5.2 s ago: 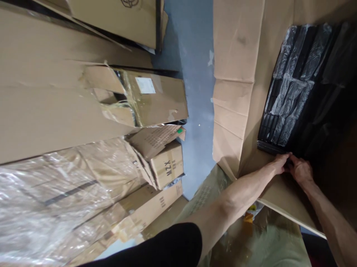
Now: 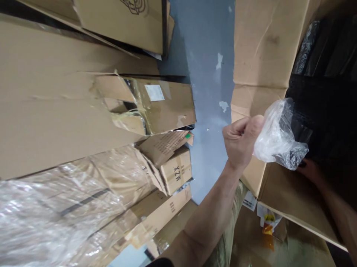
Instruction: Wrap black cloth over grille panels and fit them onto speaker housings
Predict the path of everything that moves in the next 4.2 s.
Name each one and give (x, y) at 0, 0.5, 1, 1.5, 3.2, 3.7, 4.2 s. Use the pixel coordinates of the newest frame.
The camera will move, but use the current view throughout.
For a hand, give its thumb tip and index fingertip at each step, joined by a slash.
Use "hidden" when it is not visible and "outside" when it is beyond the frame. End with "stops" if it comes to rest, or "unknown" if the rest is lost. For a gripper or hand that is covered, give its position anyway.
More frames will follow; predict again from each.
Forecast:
clear plastic wrappers: (279, 137) (287, 169) (319, 147) (322, 130) (297, 94) (289, 165) (283, 166)
black perforated grille panel: hidden (328, 165) (355, 145) outside hidden hidden hidden
left hand: (260, 118)/(246, 142) (275, 154)/(290, 149) (352, 130)/(353, 125) outside/(354, 99) (294, 113)/(277, 128) (290, 152)/(281, 164) (292, 135)/(288, 121)
right hand: (294, 164)/(298, 161) (339, 187)/(344, 186) (354, 164)/(349, 154) (329, 121)/(327, 114) (336, 109)/(334, 105) unknown

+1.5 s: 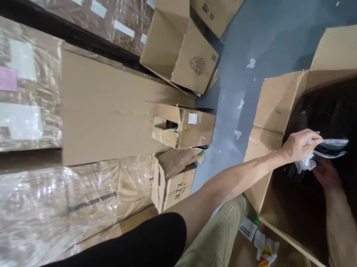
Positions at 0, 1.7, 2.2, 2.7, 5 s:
clear plastic wrappers: (306, 161) (287, 137) (283, 180) (279, 181) (288, 213)
left hand: (323, 143)/(322, 144) (285, 147)/(275, 155) (284, 172)/(278, 180) (285, 161)/(283, 152) (279, 200)/(287, 213)
right hand: (317, 157)/(317, 152) (325, 149)/(324, 146) unknown

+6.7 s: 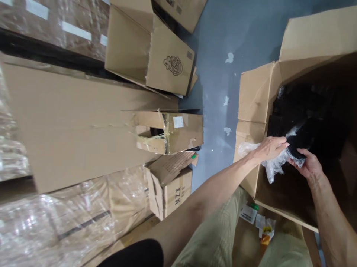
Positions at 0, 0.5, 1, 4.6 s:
clear plastic wrappers: (272, 163) (276, 156) (283, 159) (267, 198)
left hand: (289, 145)/(281, 151) (289, 136)/(291, 137) (283, 133)/(282, 137) (273, 187)/(273, 194)

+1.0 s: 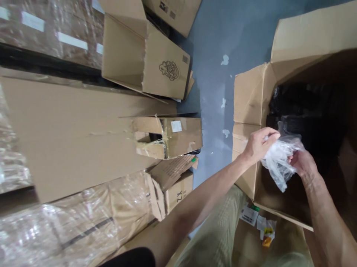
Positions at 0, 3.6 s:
clear plastic wrappers: (281, 159) (266, 200)
left hand: (279, 134)/(278, 137) (272, 188)/(272, 195)
right hand: (298, 138)/(294, 146) (319, 176)/(325, 176)

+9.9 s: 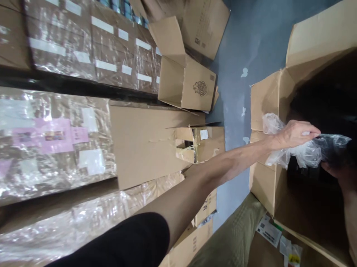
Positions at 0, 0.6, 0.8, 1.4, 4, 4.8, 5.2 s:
clear plastic wrappers: (295, 152) (295, 145) (295, 142) (279, 192) hidden hidden hidden
black perforated grille panel: (335, 150) (330, 143) (327, 141) hidden hidden hidden hidden
left hand: (316, 135)/(321, 137) (316, 129)/(316, 133) (310, 127)/(311, 132) (295, 160)/(291, 165) unknown
right hand: (341, 144)/(329, 146) (334, 142)/(328, 150) (337, 141)/(325, 148) (281, 196)/(289, 163) unknown

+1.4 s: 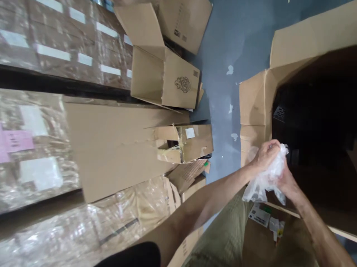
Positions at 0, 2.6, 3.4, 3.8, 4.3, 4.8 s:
left hand: (280, 148)/(277, 153) outside unknown
right hand: (269, 179)/(275, 152) outside unknown

